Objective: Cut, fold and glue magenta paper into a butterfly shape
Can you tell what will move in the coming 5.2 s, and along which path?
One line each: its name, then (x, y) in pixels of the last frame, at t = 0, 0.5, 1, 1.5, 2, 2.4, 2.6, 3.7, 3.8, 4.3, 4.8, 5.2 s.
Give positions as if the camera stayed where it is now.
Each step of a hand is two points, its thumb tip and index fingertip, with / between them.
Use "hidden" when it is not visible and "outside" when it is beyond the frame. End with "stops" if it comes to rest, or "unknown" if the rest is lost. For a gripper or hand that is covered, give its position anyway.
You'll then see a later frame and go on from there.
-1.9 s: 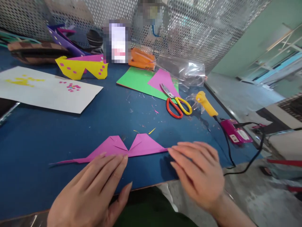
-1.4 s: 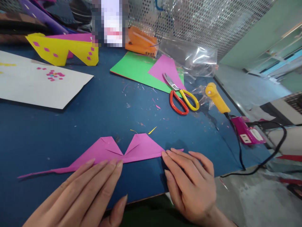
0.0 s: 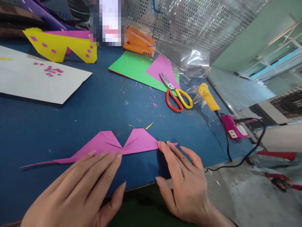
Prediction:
folded magenta paper butterfly: (122, 148) (121, 149) (121, 150) (120, 150) (115, 156) (118, 155) (119, 154) (116, 157) (116, 158) (120, 152) (121, 149) (122, 147)
left hand: (119, 182)/(124, 159) (118, 180)/(121, 159) (116, 180)/(120, 160) (112, 183)/(118, 162) (82, 175)/(97, 163) (76, 155)/(76, 163) (79, 153)/(70, 166) (103, 188)/(114, 166) (113, 190)/(116, 164) (123, 192)/(121, 159) (125, 189)/(124, 156) (123, 184)/(125, 155)
right hand: (162, 173)/(163, 145) (165, 174)/(164, 147) (178, 165)/(168, 159) (128, 179)/(120, 156) (123, 188)/(119, 160) (119, 193)/(116, 163) (121, 191)/(117, 162) (120, 197)/(114, 165) (128, 191)/(115, 164) (141, 171)/(144, 147) (162, 190)/(157, 194) (171, 176)/(172, 167)

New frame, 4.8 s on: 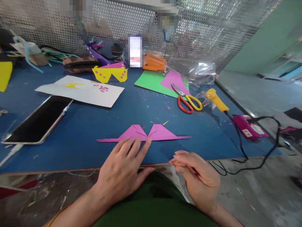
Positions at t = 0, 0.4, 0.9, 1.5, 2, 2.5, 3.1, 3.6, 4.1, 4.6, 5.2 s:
left hand: (150, 163)/(150, 140) (149, 161)/(150, 140) (148, 161)/(150, 140) (149, 160)/(149, 140) (149, 160)/(150, 140) (149, 160)/(149, 140) (149, 160)/(149, 140) (151, 161)/(148, 139) (135, 142)/(137, 137) (140, 132)/(144, 131) (137, 134)/(143, 136)
right hand: (178, 163)/(175, 159) (184, 152)/(184, 144) (182, 143)/(180, 134) (175, 140)/(178, 131) (180, 138)/(182, 130) (178, 139)/(181, 132) (180, 138)/(181, 129) (181, 142)/(176, 125) (156, 150)/(153, 125) (157, 147)/(152, 124) (156, 148)/(152, 125)

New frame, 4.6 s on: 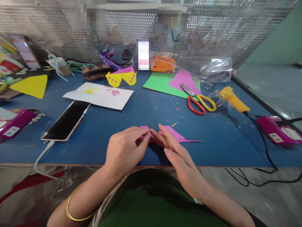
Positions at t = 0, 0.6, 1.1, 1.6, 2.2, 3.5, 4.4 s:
left hand: (148, 133)/(152, 132) (146, 134)/(151, 136) (146, 134)/(151, 137) (145, 131)/(150, 131) (148, 135)/(152, 139) (145, 123)/(142, 131) (153, 134)/(156, 134)
right hand: (164, 148)/(160, 126) (164, 149)/(160, 126) (167, 147)/(163, 126) (170, 144)/(164, 126) (166, 147)/(161, 127) (174, 139)/(169, 125) (172, 143)/(168, 127)

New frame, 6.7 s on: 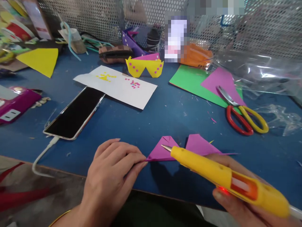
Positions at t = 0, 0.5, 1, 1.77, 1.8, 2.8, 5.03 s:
folded magenta paper butterfly: (183, 150) (179, 150) (178, 150) (179, 150) (179, 150) (179, 148) (179, 144)
yellow hot glue gun: hidden (205, 186) (202, 185) (198, 182) (199, 183) (207, 189) (287, 108)
left hand: (143, 159)/(145, 160) (136, 157)/(146, 163) (136, 162)/(147, 162) (138, 159)/(146, 163) (137, 158)/(146, 163) (142, 155)/(146, 161) (137, 169)/(147, 163)

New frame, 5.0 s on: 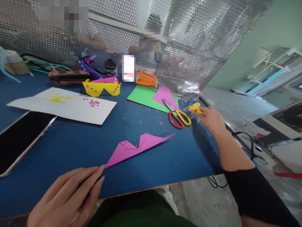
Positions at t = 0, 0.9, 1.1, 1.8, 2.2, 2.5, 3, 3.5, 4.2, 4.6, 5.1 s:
yellow hot glue gun: (198, 110) (202, 115) stops
left hand: (99, 184)/(108, 173) (101, 187)/(105, 173) (102, 188)/(107, 173) (103, 189)/(109, 171) (106, 186)/(110, 171) (103, 185)/(111, 168) (104, 184)/(113, 167) (133, 188)/(132, 163) (159, 186)/(148, 154) (163, 185)/(151, 152) (167, 178)/(156, 151)
right hand: (198, 112)/(201, 111) (112, 186)/(109, 171) (112, 185)/(109, 170) (116, 184)/(111, 170) (116, 182)/(113, 169) (124, 175)/(121, 162) (135, 172)/(131, 159) (139, 172)/(132, 159) (160, 157)/(154, 145) (166, 154)/(159, 142) (172, 138)/(166, 135)

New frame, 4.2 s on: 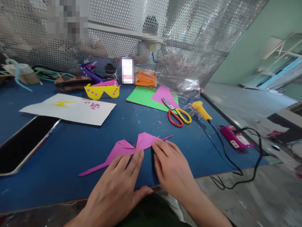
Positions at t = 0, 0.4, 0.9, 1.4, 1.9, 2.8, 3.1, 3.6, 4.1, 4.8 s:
left hand: (154, 185)/(145, 154) (158, 184)/(148, 151) (164, 177)/(153, 151) (164, 177)/(151, 149) (164, 175)/(151, 149) (156, 178)/(144, 152) (151, 181)/(141, 160) (129, 189)/(125, 165) (121, 190)/(113, 168) (123, 190)/(113, 165)
right hand: (157, 156)/(151, 144) (164, 154)/(156, 141) (168, 137)/(163, 134) (148, 128)/(144, 126) (159, 124)/(156, 121) (160, 124)/(159, 120) (158, 126)/(155, 123) (125, 192)/(130, 158) (126, 192)/(129, 159) (121, 196)/(130, 157)

